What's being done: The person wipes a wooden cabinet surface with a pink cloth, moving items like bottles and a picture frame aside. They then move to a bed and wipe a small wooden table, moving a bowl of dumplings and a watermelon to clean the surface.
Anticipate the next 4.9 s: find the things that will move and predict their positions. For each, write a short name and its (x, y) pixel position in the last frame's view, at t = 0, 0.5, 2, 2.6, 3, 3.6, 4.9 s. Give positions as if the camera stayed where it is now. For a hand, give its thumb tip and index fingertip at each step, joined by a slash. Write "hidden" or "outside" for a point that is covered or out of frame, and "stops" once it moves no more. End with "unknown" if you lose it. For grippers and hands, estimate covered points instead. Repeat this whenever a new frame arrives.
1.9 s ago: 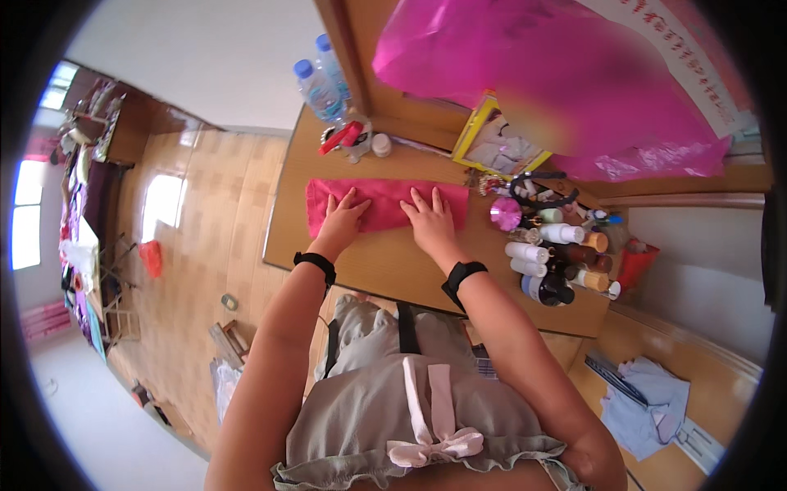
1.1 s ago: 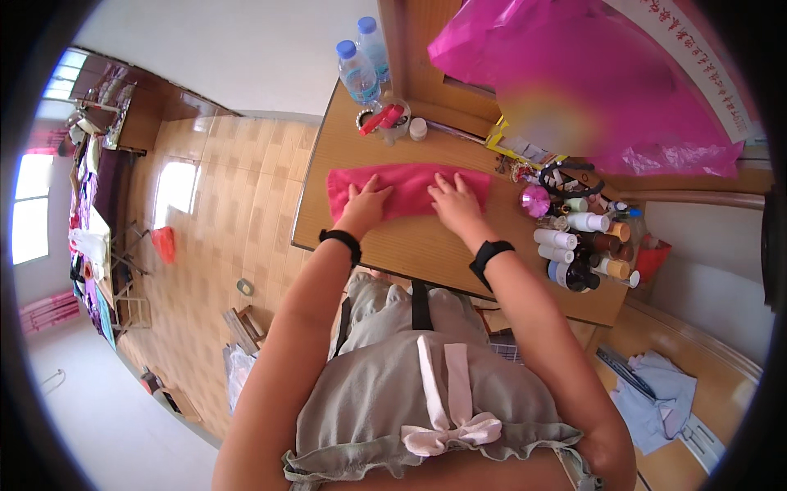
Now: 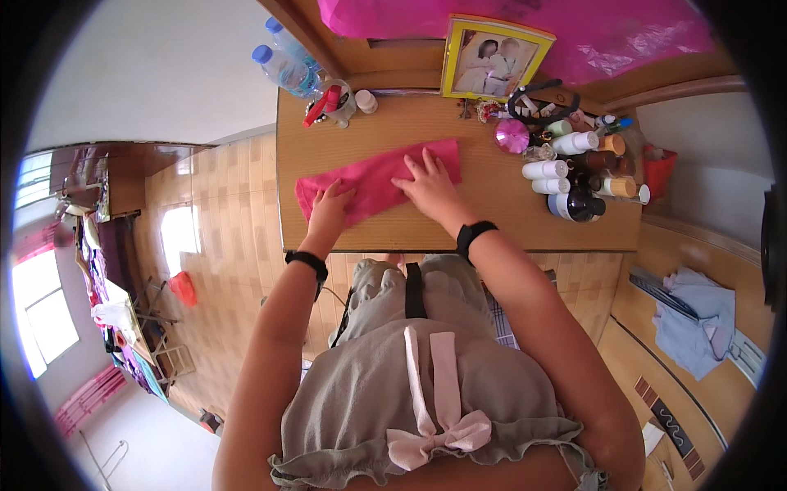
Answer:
pink cloth: (379, 182) (455, 213) (347, 197) (323, 184) (313, 155) (304, 175) (383, 180)
left hand: (344, 208)/(355, 190) (417, 225)/(435, 209) (327, 212)/(337, 198) (308, 195)/(319, 185) (297, 153)/(310, 149) (293, 160)/(305, 159) (349, 187)/(356, 186)
right hand: (408, 189)/(397, 181) (495, 230)/(495, 220) (368, 222)/(366, 208) (334, 213)/(332, 203) (315, 184)/(315, 173) (300, 214)/(305, 206) (396, 200)/(397, 185)

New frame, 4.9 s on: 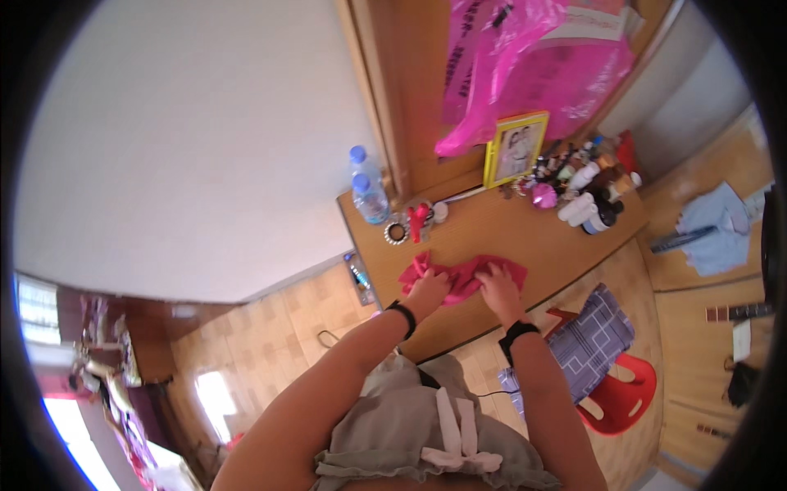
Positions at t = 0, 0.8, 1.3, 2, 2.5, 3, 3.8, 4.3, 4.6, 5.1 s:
pink cloth: (464, 276) (436, 310) (436, 279) (483, 260) (463, 309) (519, 256) (498, 305) (478, 259) (466, 312) (404, 348)
left hand: (437, 293)/(442, 290) (421, 330)/(428, 317) (421, 298)/(424, 283) (459, 287)/(458, 272) (453, 330)/(450, 321) (503, 274)/(501, 269) (478, 325)/(479, 317) (462, 278)/(462, 272) (450, 332)/(450, 326) (395, 379)/(394, 373)
right hand: (481, 287)/(477, 275) (450, 326)/(448, 312) (454, 291)/(449, 280) (509, 258)/(505, 247) (498, 292)/(490, 291) (556, 258)/(554, 248) (531, 291)/(527, 287) (515, 248)/(512, 240) (503, 297)/(497, 292) (418, 330)/(414, 325)

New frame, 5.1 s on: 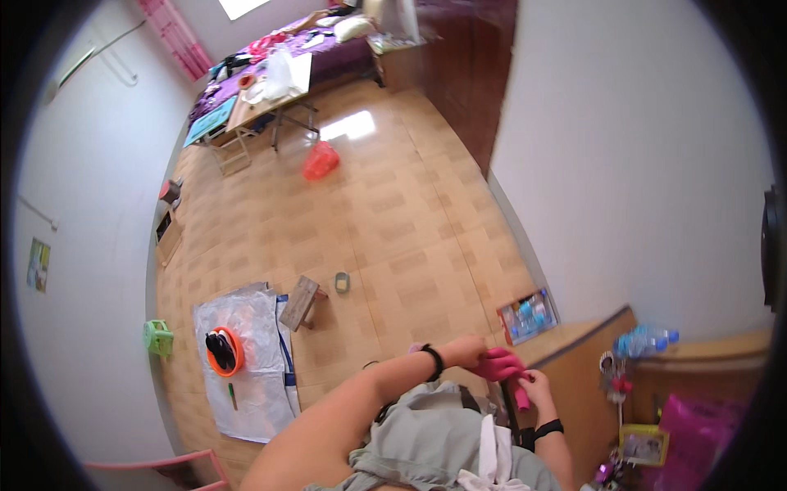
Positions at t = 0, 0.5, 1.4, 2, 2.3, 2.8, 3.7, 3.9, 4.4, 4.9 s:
pink cloth: (502, 367) (417, 266) (345, 83) (335, 41) (326, 32) (307, 36) (309, 33) (307, 30) (290, 30) (298, 36)
left hand: (473, 360)/(478, 358) (385, 276)/(390, 273) (327, 93)/(327, 93) (324, 52)/(324, 50) (319, 42)/(318, 41) (305, 43)/(303, 43) (319, 29)/(318, 31) (317, 25)/(315, 27) (301, 28)/(298, 30) (307, 30)/(307, 31)
right hand: (516, 378)/(519, 373) (441, 261)/(441, 258) (362, 73)/(361, 75) (349, 32)/(346, 32) (337, 23)/(335, 25) (315, 27)/(311, 30) (298, 35)/(300, 36) (295, 32)/(298, 33) (282, 27)/(282, 29) (285, 42)/(288, 41)

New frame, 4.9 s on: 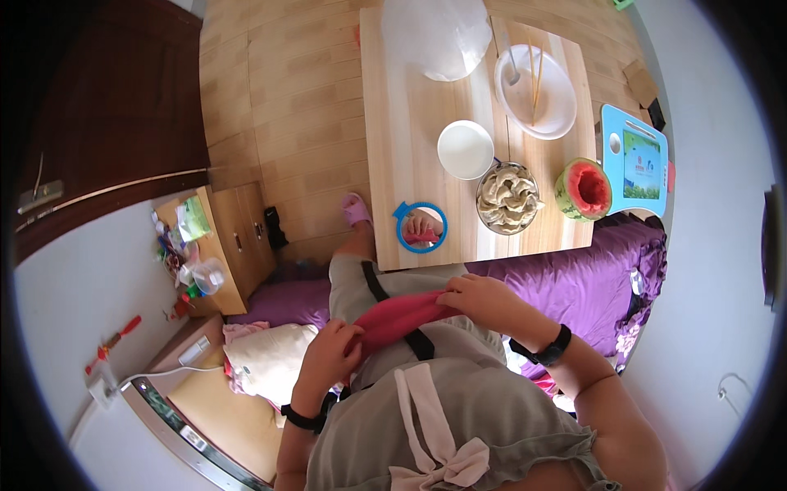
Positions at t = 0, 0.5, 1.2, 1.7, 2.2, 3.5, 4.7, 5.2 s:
pink cloth: (400, 317) (433, 243) (445, 226) (447, 231) (443, 226) (440, 225) (431, 220) (424, 239)
metal bowl of dumplings: (508, 199) (508, 199) (508, 199) (508, 199) (508, 199) (510, 202) (606, 243) (644, 240)
single dumpling: hidden hidden hidden (526, 201) (524, 359) hidden hidden hidden
left hand: (358, 341)/(359, 329) (394, 258)/(400, 250) (397, 237)/(399, 229) (400, 242)/(402, 234) (393, 243)/(393, 233) (391, 242)/(392, 233) (382, 242)/(382, 232) (379, 269)/(380, 251)
right hand: (461, 305)/(445, 299) (478, 257)/(469, 246) (525, 197)/(523, 190) (526, 206)/(527, 201) (528, 351)/(533, 344) (525, 213)/(515, 208) (597, 261)/(593, 255) (632, 273)/(629, 267)

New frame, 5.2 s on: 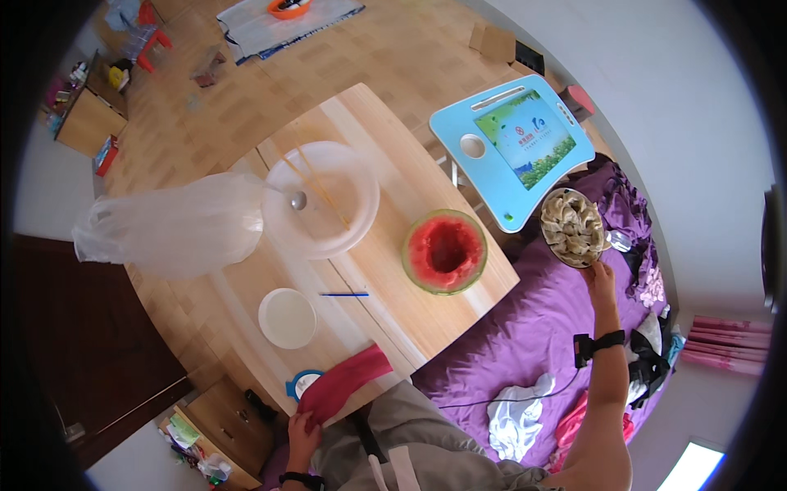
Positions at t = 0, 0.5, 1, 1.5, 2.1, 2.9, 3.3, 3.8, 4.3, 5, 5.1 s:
pink cloth: (344, 381) (338, 387) (340, 390) (342, 382) (341, 384) (320, 421) (360, 378) (335, 362) (349, 347) (374, 362) (374, 360)
metal bowl of dumplings: (572, 227) (534, 174) (508, 168) stops
round blue-rimmed mirror: (307, 384) (307, 384) (307, 384) (307, 384) (307, 384) (402, 338) (503, 307) (588, 283) stops
left hand: (316, 427)/(309, 412) (313, 427)/(308, 416) (315, 427)/(310, 420) (319, 424)/(311, 414) (314, 411)/(311, 405) (306, 430)/(298, 425) (315, 406)/(315, 399) (331, 380)/(319, 363) (345, 360)/(340, 342) (371, 381)/(368, 365) (370, 377)/(366, 361)
right hand: (592, 260)/(584, 256) (552, 208)/(544, 205) (526, 199)/(520, 198) (538, 205)/(532, 203) (395, 377)/(378, 373) (423, 345)/(412, 340) (522, 323)/(517, 315) (454, 335)/(440, 325) (361, 350)/(343, 333) (399, 363)/(386, 347) (398, 359)/(385, 341)

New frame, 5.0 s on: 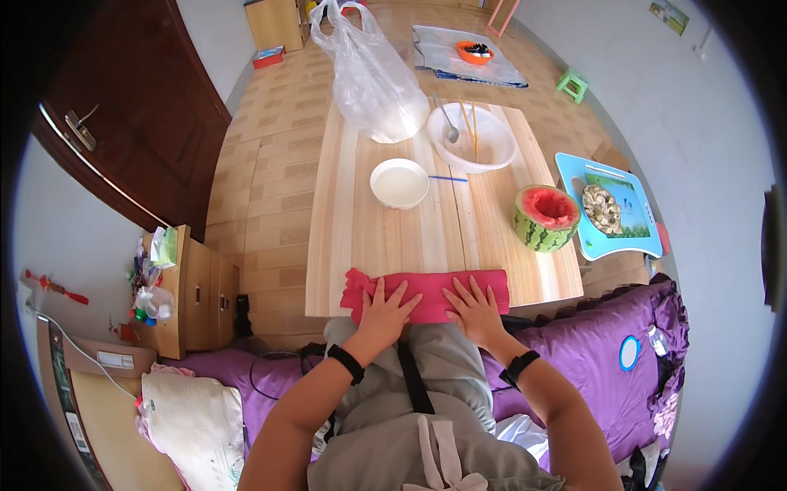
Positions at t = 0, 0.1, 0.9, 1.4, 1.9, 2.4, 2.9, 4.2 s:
pink cloth: (425, 296) (426, 294) (394, 280) (392, 284) (399, 281) hidden hidden (391, 194)
small white bowl: (400, 183) (400, 183) (398, 184) (417, 188) (486, 218) (486, 208) (490, 189) (500, 173)
left hand: (408, 315)/(418, 295) (409, 311)/(419, 290) (372, 301)/(382, 281) stops
right hand: (448, 311)/(446, 287) (450, 306)/(448, 283) (420, 200)/(419, 205) (434, 210)/(425, 212) (496, 241)/(488, 241) (495, 231)/(484, 231) (494, 211)/(486, 207) (421, 215)/(419, 198)

